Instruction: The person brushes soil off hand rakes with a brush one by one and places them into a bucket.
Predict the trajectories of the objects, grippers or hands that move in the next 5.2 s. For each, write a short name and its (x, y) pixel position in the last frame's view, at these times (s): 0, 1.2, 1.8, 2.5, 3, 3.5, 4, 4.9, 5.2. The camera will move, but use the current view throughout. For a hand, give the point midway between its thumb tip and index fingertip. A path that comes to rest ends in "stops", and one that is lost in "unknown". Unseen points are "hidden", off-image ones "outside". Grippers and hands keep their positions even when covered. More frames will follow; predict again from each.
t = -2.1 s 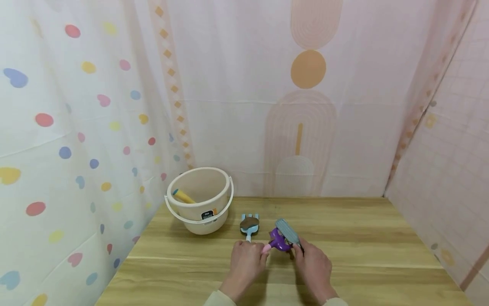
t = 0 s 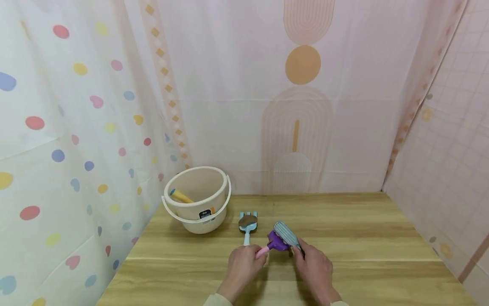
purple hand rake with pink handle: (271, 245) (275, 246) (273, 242) (272, 239) (271, 238) (273, 238) (271, 235) (266, 233) (267, 233)
light blue cleaning brush: (289, 235) (300, 235) (292, 233) (301, 224) (281, 230) (295, 222) stops
left hand: (253, 253) (255, 255) (254, 250) (253, 246) (253, 247) (254, 249) (252, 247) (251, 242) (251, 241)
right hand: (284, 242) (295, 240) (287, 237) (294, 231) (278, 235) (289, 228) stops

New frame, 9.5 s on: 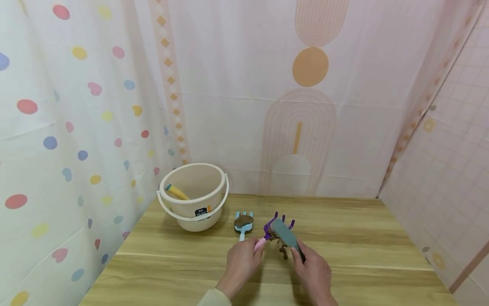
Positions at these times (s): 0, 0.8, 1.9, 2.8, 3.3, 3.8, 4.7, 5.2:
purple hand rake with pink handle: (267, 236) (270, 239) (273, 241) (272, 238) (273, 240) (274, 243) stops
left hand: (252, 244) (254, 247) (256, 250) (255, 249) (255, 250) (257, 252) stops

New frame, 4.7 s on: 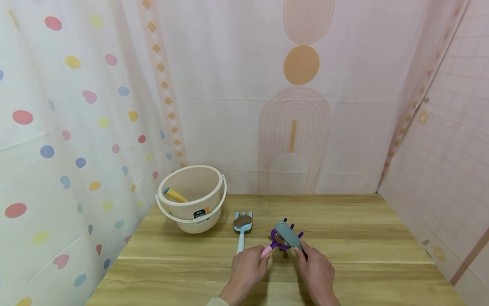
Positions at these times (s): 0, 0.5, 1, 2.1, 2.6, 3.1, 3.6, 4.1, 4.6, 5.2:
light blue cleaning brush: (290, 236) (295, 234) (289, 233) (294, 229) (290, 236) (297, 229) (289, 236) (293, 235) (292, 238) (298, 233)

